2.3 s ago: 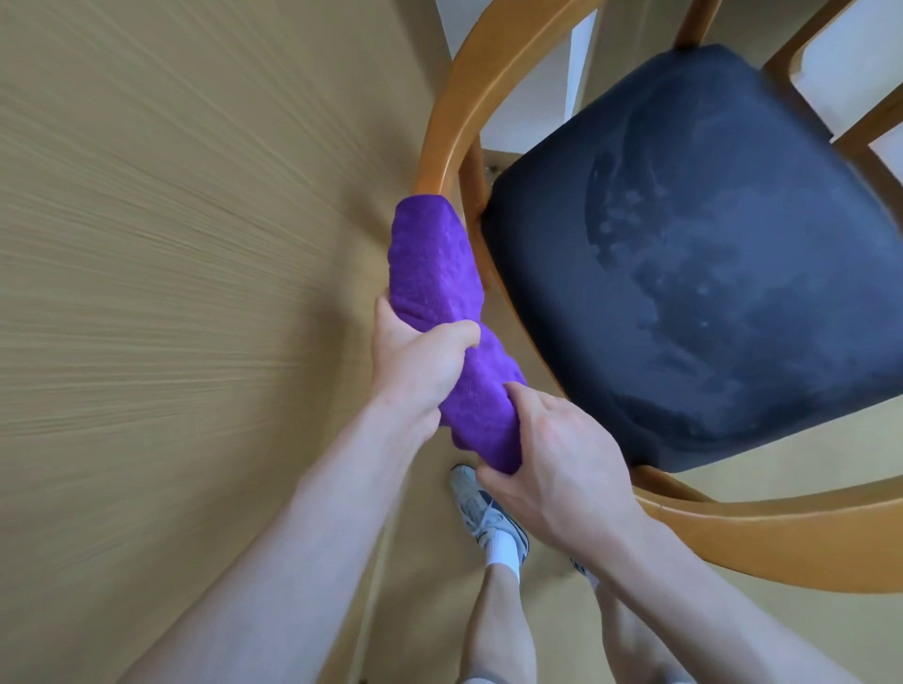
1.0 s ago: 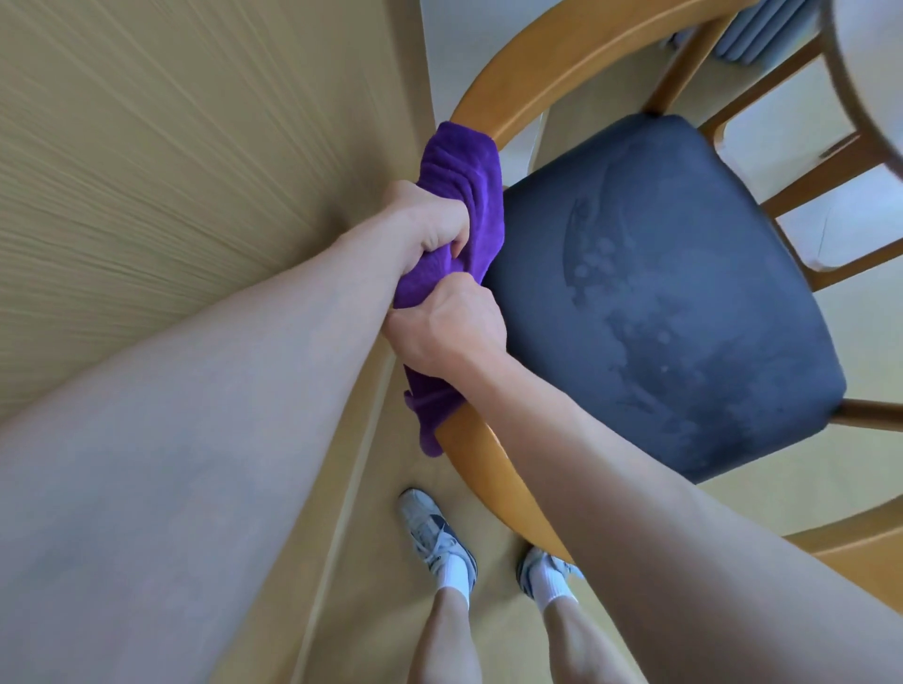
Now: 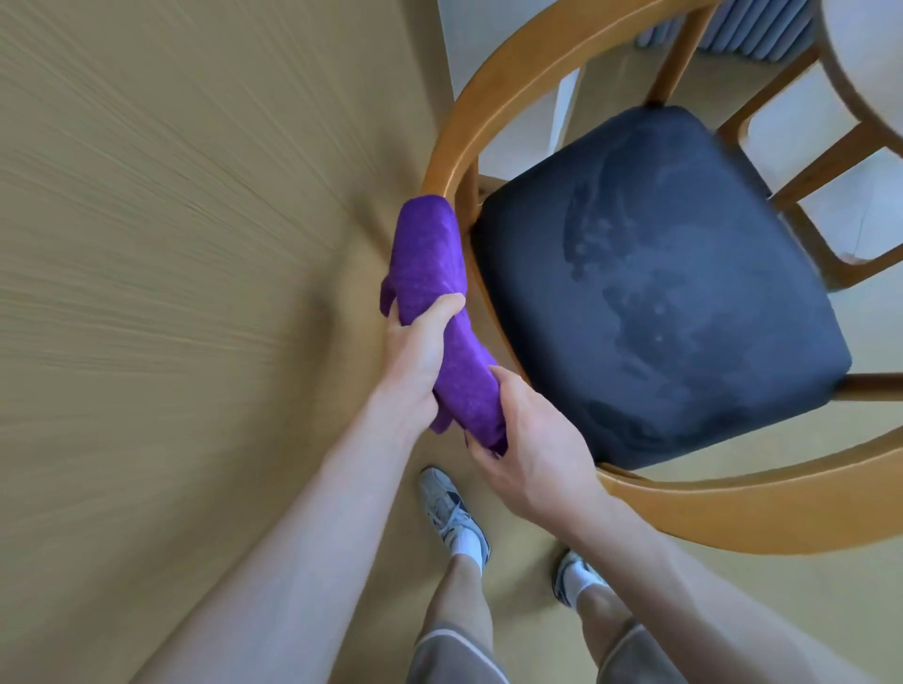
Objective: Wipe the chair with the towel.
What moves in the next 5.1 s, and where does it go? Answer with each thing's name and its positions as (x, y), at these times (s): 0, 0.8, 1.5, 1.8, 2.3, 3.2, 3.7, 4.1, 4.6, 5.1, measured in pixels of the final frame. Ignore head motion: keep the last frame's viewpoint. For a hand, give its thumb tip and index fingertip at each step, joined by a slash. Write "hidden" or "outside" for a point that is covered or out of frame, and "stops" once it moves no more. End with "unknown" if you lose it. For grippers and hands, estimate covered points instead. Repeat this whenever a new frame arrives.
purple towel: (446, 327) (455, 335) (452, 230) (491, 142) (540, 78) (630, 30) (664, 14) outside (666, 8) (614, 32)
left hand: (466, 301)/(448, 299) (491, 368)/(445, 336) (474, 175)/(451, 146) (540, 102)/(513, 64) (570, 1)/outside (651, 28)/outside (698, 7)/outside outside outside (607, 37)/outside
right hand: (474, 436)/(483, 396) (511, 451)/(485, 406) (438, 224)/(440, 188) (464, 160)/(496, 104) (594, 12)/outside outside outside outside outside outside

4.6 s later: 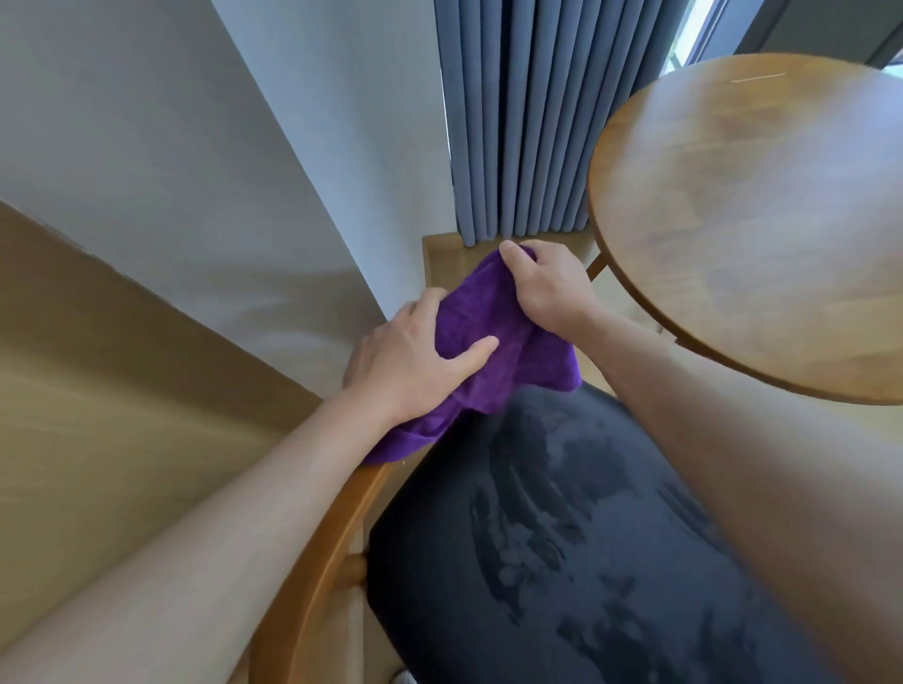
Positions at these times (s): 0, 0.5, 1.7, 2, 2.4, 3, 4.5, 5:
purple towel: (483, 338) (438, 388) (485, 355) (437, 368) (420, 398) (350, 481) (425, 395) outside
left hand: (494, 335)/(453, 299) (432, 414)/(384, 358) (483, 319)/(456, 308) (426, 393)/(394, 335) (371, 477)/(348, 404) (334, 550)/(292, 466) (391, 442)/(376, 379) outside/(247, 668)
right hand: (507, 238)/(509, 281) (445, 327)/(469, 282) (495, 303)/(532, 265) (437, 361)/(532, 283) (393, 441)/(445, 378) (360, 471)/(414, 436) (429, 428)/(458, 400) outside

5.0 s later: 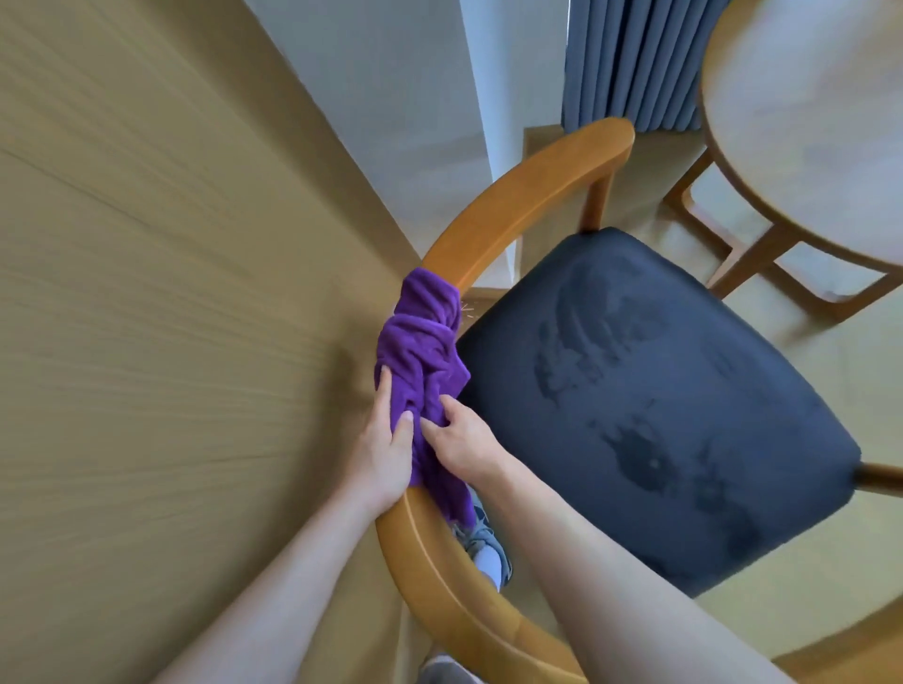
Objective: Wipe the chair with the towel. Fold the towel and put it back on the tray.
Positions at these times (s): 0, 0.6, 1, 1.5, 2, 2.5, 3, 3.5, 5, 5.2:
purple towel: (423, 381) (444, 554) outside outside hidden hidden hidden hidden hidden hidden
left hand: (404, 409)/(386, 364) (451, 605)/(425, 564) outside unknown
right hand: (420, 418)/(427, 429) (485, 565)/(486, 562) outside/(555, 676) outside unknown

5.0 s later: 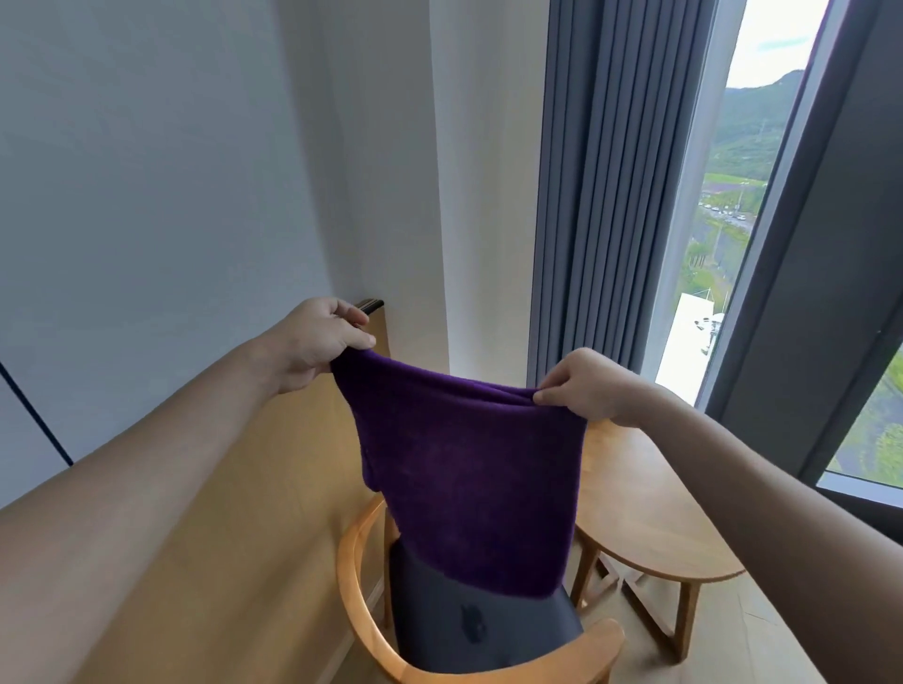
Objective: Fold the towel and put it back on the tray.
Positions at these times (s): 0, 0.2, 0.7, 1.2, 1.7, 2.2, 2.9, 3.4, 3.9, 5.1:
purple towel: (473, 472) (470, 486) (496, 400) (506, 455) (489, 416) (486, 440) (473, 514) (502, 450) (514, 478) outside
left hand: (374, 346)/(370, 328) (416, 383)/(399, 346) (392, 302)/(390, 316) (470, 328)/(487, 348) (483, 364)/(510, 337) (437, 365)/(436, 355) (436, 456)/(431, 455) (457, 397)/(460, 391) (491, 401)/(493, 398) outside
right hand: (533, 395)/(533, 405) (530, 386)/(543, 410) (589, 319)/(599, 314) (519, 320)/(519, 331) (531, 355)/(521, 287) (513, 341)/(504, 343) (501, 438)/(497, 449) (548, 399)/(553, 388) (536, 450)/(539, 441) outside

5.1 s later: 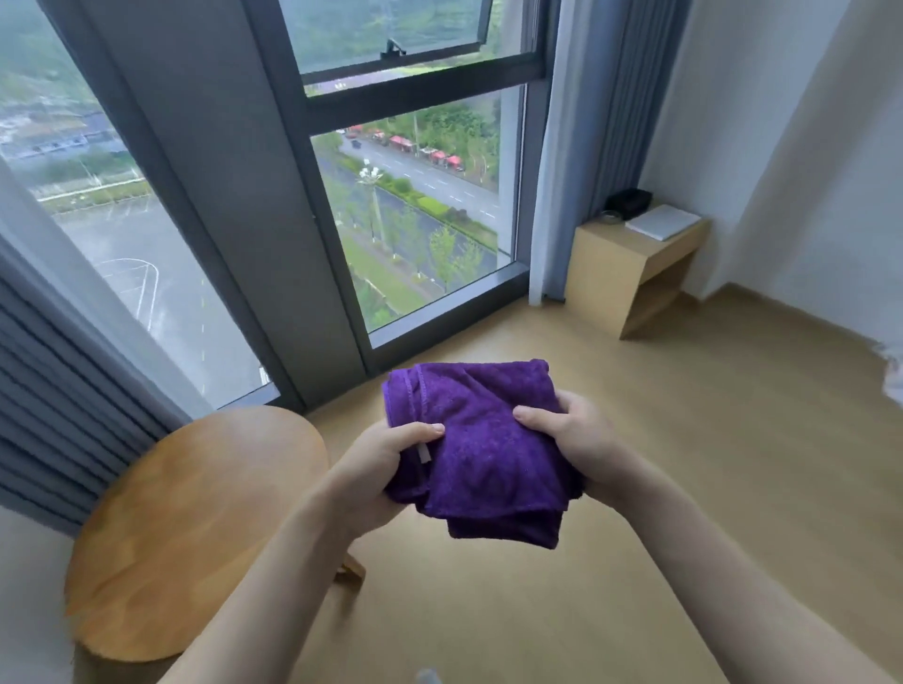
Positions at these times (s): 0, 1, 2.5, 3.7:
purple towel: (480, 448) (691, 244) (770, 150) (668, 210)
left hand: (448, 437)/(448, 426) (674, 227)/(670, 227) (757, 149)/(753, 149) (664, 213)/(664, 217)
right hand: (516, 412)/(507, 407) (719, 237)/(714, 235) (782, 143)/(775, 142) (672, 202)/(672, 209)

